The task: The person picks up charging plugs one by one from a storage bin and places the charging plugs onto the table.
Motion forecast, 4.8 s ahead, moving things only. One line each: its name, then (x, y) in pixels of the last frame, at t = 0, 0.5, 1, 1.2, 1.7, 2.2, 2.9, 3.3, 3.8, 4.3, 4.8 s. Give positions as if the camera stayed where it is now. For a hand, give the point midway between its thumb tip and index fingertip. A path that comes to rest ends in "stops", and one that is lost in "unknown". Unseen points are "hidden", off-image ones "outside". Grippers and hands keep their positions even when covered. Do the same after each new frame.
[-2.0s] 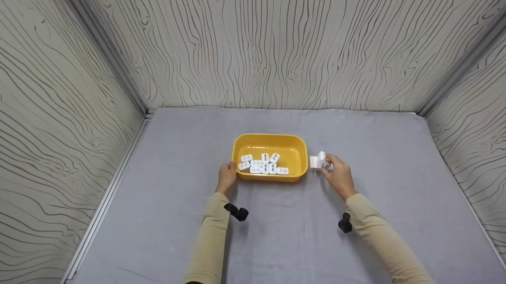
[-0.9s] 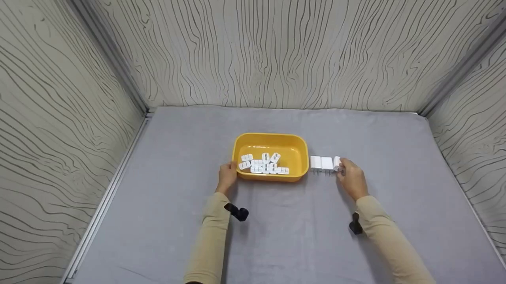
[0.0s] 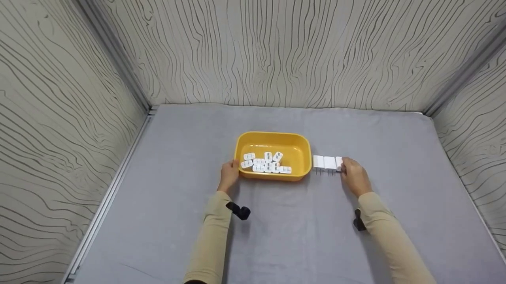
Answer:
right hand: (349, 172) (348, 176) (345, 177) (342, 177) (330, 176) (320, 175) (302, 173) (294, 173) (292, 175) stops

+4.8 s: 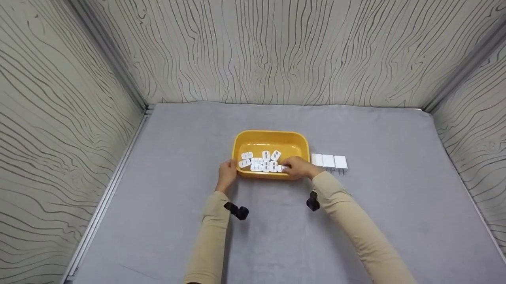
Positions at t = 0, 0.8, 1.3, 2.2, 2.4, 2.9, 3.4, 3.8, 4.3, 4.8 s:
white charging plug: (282, 168) (288, 161) (296, 158) (326, 155) (328, 156) (337, 161) (344, 162) (347, 162) (354, 163) (352, 163)
right hand: (287, 176) (293, 168) (304, 164) (333, 163) (334, 164) (343, 169) (352, 172) (355, 173) (363, 174) (360, 173)

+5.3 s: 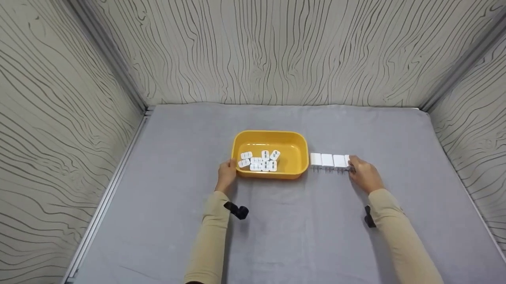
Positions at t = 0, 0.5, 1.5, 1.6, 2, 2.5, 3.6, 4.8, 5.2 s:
right hand: (357, 171) (353, 174) (338, 173) (334, 173) (324, 174) (314, 173) (295, 171) (287, 160) (282, 160)

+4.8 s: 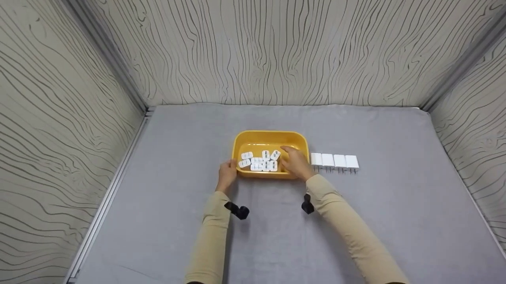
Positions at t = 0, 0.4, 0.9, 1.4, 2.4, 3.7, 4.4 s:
white charging plug: (275, 155) (275, 155) (276, 156) (277, 157) (279, 158) (288, 157) (300, 159)
right hand: (288, 160) (283, 160) (283, 162) (284, 163) (286, 165) (296, 164) (306, 167)

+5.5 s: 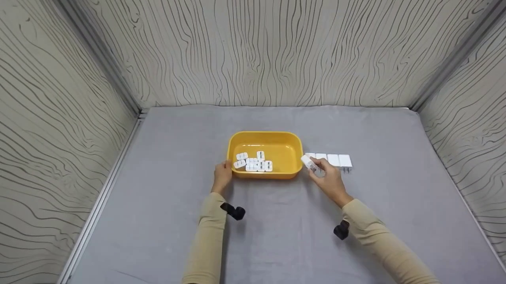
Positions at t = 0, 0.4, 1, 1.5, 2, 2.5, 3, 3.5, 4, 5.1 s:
white charging plug: (308, 163) (316, 165) (325, 165) (333, 164) (340, 164) (349, 163) (354, 159) stops
right hand: (316, 173) (323, 174) (333, 175) (340, 175) (349, 173) (358, 173) (363, 169) (364, 169) (364, 170) (359, 171)

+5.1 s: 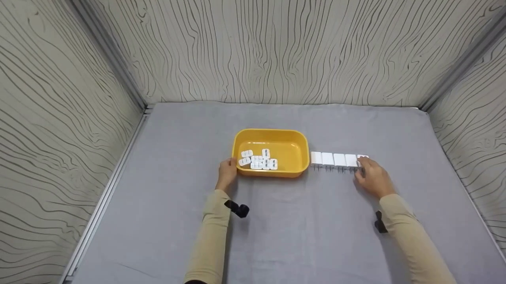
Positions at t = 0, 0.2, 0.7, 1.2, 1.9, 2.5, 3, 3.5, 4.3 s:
right hand: (365, 172) (362, 172) (352, 173) (334, 175) (314, 175) (300, 174) (292, 169) (285, 166) (284, 170)

